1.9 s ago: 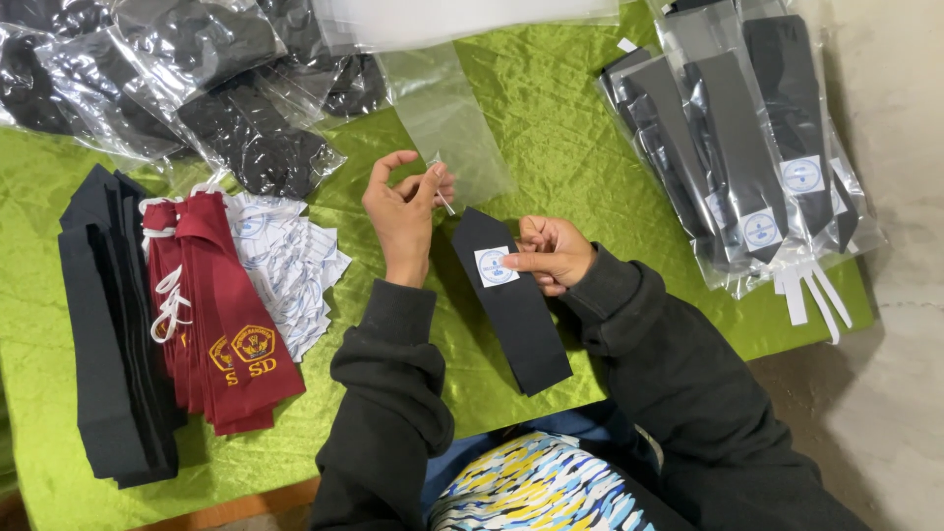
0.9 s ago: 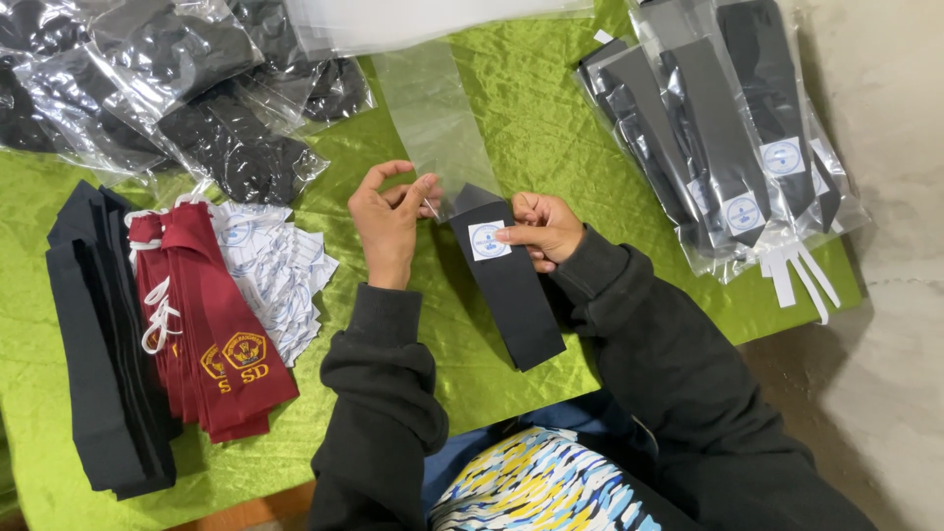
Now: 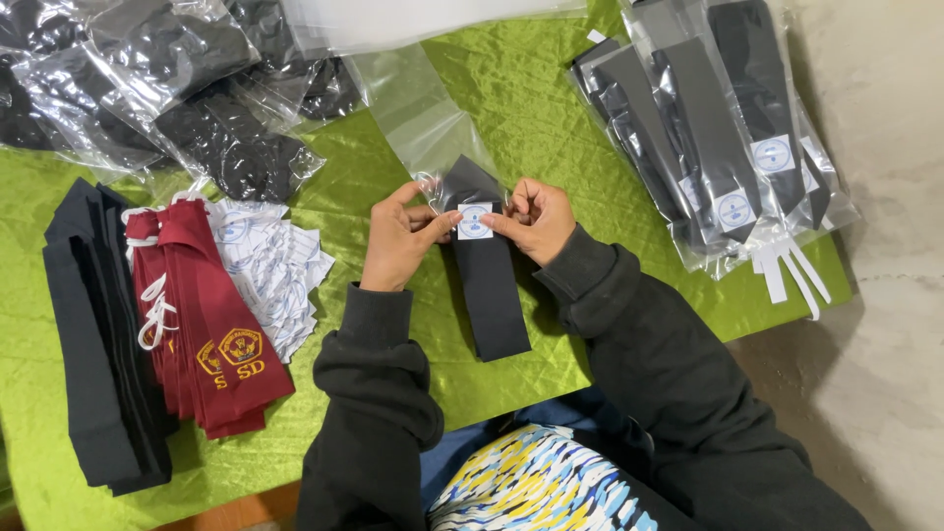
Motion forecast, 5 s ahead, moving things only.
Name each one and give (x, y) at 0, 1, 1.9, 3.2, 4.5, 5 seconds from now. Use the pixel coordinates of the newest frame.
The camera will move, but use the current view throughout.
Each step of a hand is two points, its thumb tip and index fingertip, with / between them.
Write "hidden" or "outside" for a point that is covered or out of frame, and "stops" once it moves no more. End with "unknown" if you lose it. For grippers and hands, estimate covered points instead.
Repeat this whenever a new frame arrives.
clear plastic sleeve: (425, 130) (423, 134) (422, 145) (411, 148) (440, 154) (450, 210)
left hand: (461, 216)/(441, 183) (456, 222)/(450, 194) (455, 223)/(440, 196) (444, 207)/(445, 195) (462, 241)/(483, 242) (503, 315)/(520, 329)
right hand: (485, 213)/(524, 213) (482, 219)/(522, 210) (493, 256)/(503, 234) (501, 341)/(503, 299) (548, 321)/(518, 302) (560, 318)/(525, 301)

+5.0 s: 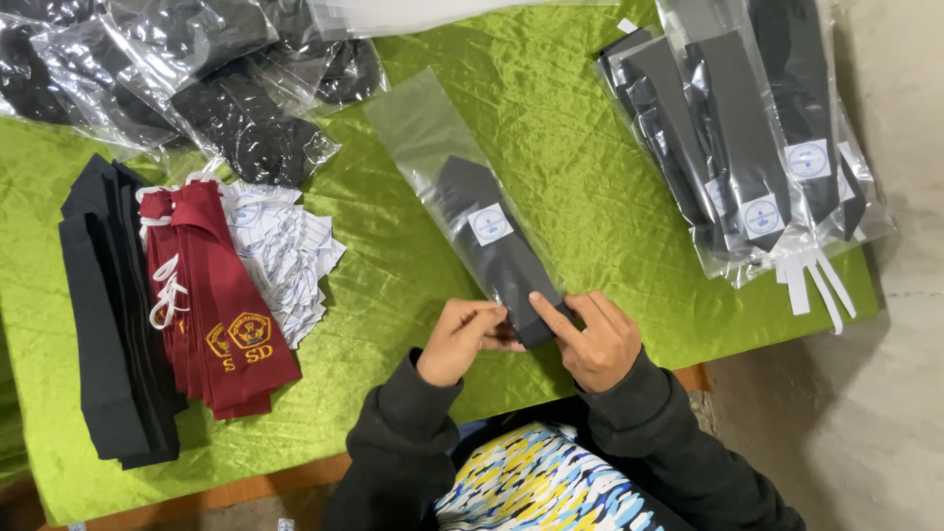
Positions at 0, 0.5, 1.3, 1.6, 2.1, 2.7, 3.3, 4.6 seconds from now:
folded black tie with white label: (500, 251) (500, 282) (510, 250) (490, 238) (496, 231) (500, 241) (494, 238) (503, 248)
clear plastic sleeve: (460, 199) (467, 239) (501, 250) (484, 250) (494, 253) (500, 256) (495, 252) (503, 265)
left hand: (509, 309)/(526, 324) (507, 353)/(515, 379) (491, 361)/(496, 343) (521, 366)/(517, 353) (523, 373)/(527, 341) (554, 370)/(544, 323) (555, 389)/(542, 346) (550, 395)/(546, 363)
right hand: (567, 315)/(533, 296) (546, 372)/(541, 342) (543, 349)/(546, 352) (547, 336)/(535, 337) (558, 368)/(539, 342) (502, 261)/(469, 224) (465, 163)/(435, 137) (542, 105)/(549, 61)

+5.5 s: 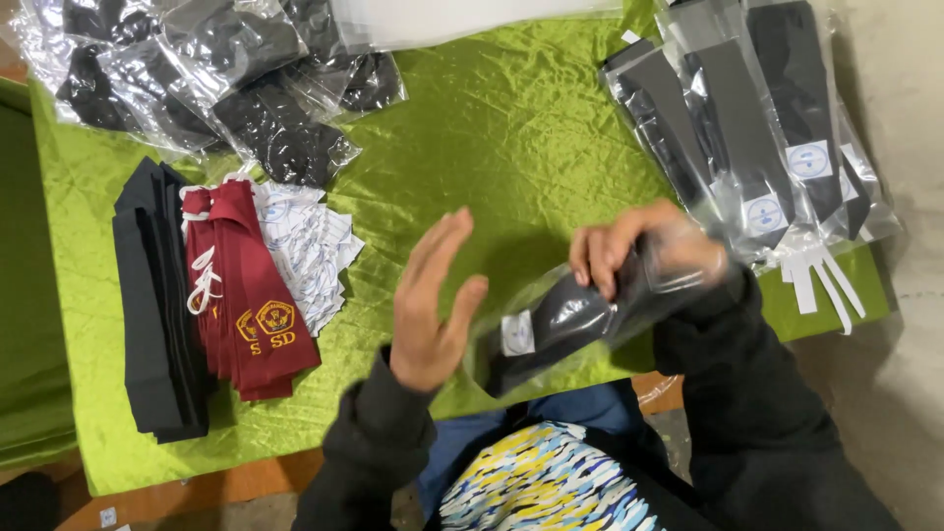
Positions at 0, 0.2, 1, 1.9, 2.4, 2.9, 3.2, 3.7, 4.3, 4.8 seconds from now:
folded black tie with white label: (563, 316) (544, 241) (488, 226) (487, 234) (494, 226) (495, 227) (494, 218) (490, 211) (490, 211) (487, 200)
clear plastic sleeve: (587, 304) (549, 209) (481, 201) (486, 218) (491, 223) (494, 230) (492, 221) (489, 215) (489, 215) (487, 204)
left hand: (480, 278)/(468, 223) (515, 235)/(507, 192) (463, 145)/(411, 88) (453, 141)/(442, 107) (444, 140)/(435, 126) (456, 143)/(449, 136) (460, 146)/(444, 122) (450, 135)/(440, 109) (442, 133)/(431, 104) (456, 148)/(428, 100)
right hand: (696, 271)/(606, 265) (554, 136)/(483, 115) (498, 129)/(504, 87) (503, 133)/(483, 111) (514, 147)/(479, 105) (501, 120)/(496, 129) (512, 110)/(490, 119) (489, 133)/(499, 151) (491, 132)/(503, 154) (497, 119)/(501, 147)

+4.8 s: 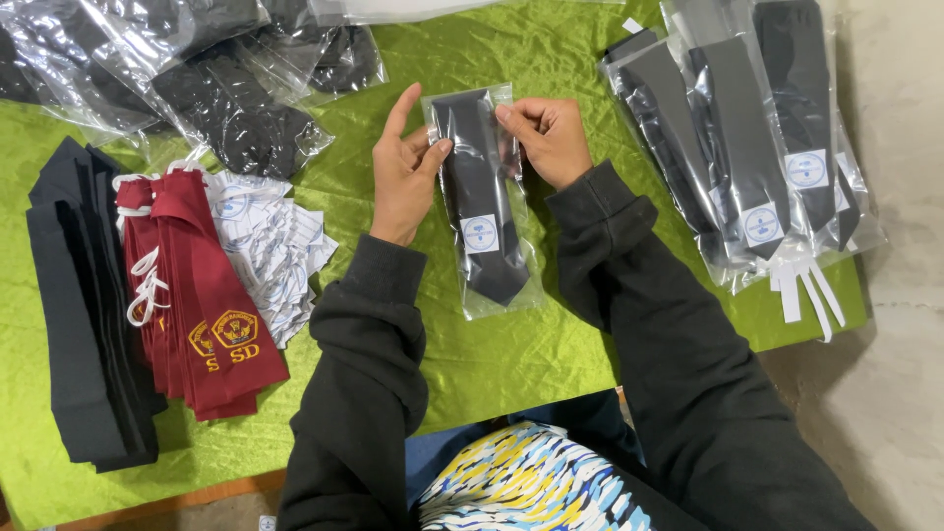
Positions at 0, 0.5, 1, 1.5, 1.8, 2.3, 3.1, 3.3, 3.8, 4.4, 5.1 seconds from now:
folded black tie with white label: (478, 196) (480, 178) (488, 181) (481, 190) (482, 194) (484, 193) (484, 193) (481, 192) (496, 195) (829, 126) (783, 142)
clear plastic sleeve: (478, 201) (482, 181) (491, 183) (481, 186) (484, 193) (481, 174) (481, 174) (480, 179) (496, 200) (831, 127) (783, 137)
left hand: (449, 141)/(418, 85) (488, 178)/(443, 114) (495, 268)/(463, 210) (495, 307)/(479, 266) (524, 329)/(520, 293) (520, 330)/(518, 291) (522, 333)/(519, 295) (522, 335)/(519, 296) (522, 338)/(521, 301) (525, 354)/(518, 322) outside
right hand: (496, 110)/(499, 141) (491, 115)/(510, 139) (502, 111)/(523, 139) (496, 132)/(502, 110) (510, 167)/(501, 132) (461, 188)/(440, 154) (467, 120)/(460, 68) (460, 137)/(464, 81) (485, 133)/(497, 102) (868, 9)/(886, 1) (794, 94)/(800, 63)

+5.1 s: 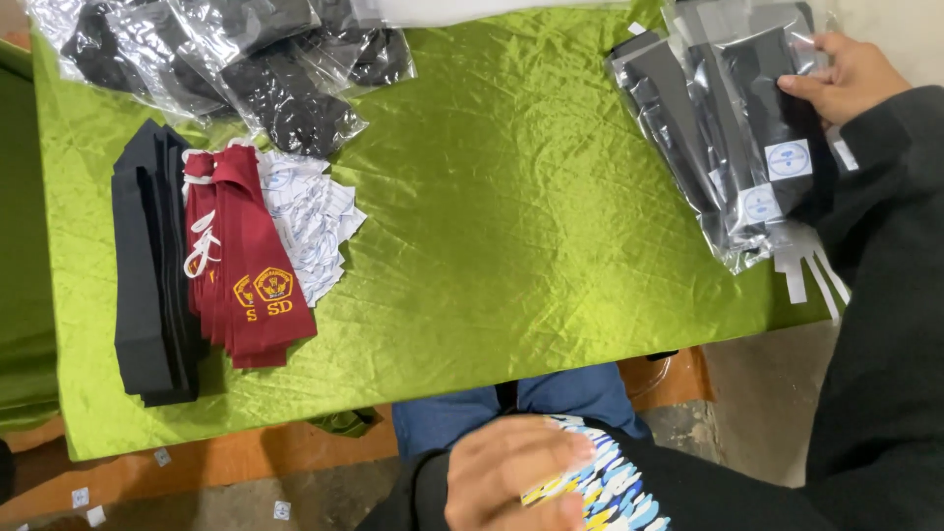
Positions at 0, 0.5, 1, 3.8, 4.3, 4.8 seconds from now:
folded black tie with white label: (779, 127) (765, 129) (763, 142) stops
clear plastic sleeve: (777, 121) (761, 121) (759, 133) stops
long plain black tie: hidden hidden hidden (398, 486) (344, 315) (331, 389)
right hand: (786, 79)/(792, 52) (775, 131)/(786, 90) (654, 295)/(651, 292) (583, 472)/(538, 421) (628, 182)/(598, 139) (483, 282)/(455, 267)

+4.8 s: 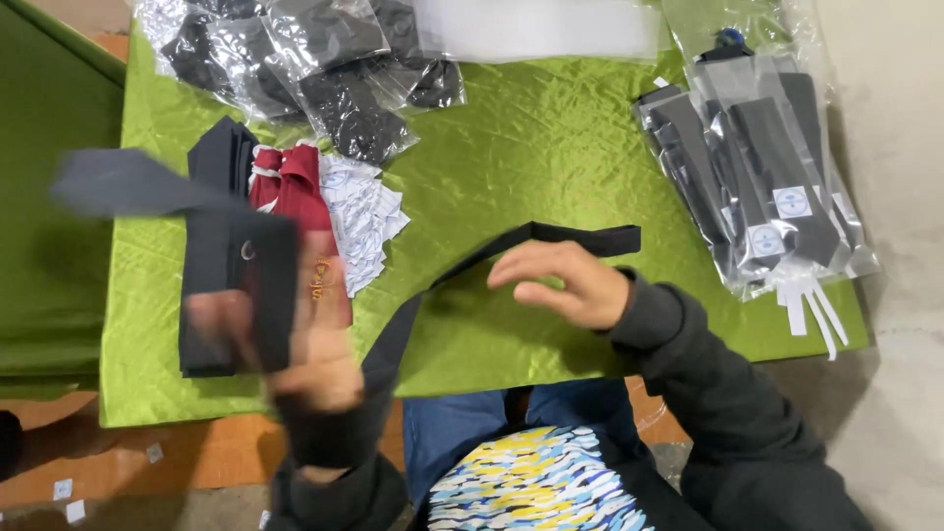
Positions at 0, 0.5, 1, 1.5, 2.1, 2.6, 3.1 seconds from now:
long plain black tie: (381, 361) (480, 301) (406, 340) (351, 343) (453, 304) (498, 314) (465, 330)
left hand: (235, 411)/(275, 268) (546, 344)/(522, 294) (340, 353)/(334, 333) (114, 415)/(97, 394) (413, 337)/(392, 287) (420, 446)/(407, 455) (327, 523)/(321, 485)
right hand: (525, 280)/(496, 267) (564, 220)/(525, 230) (553, 288)/(548, 244) (605, 225)/(604, 210) (484, 379)/(436, 316) (582, 162)/(556, 137) (652, 75)/(627, 74)

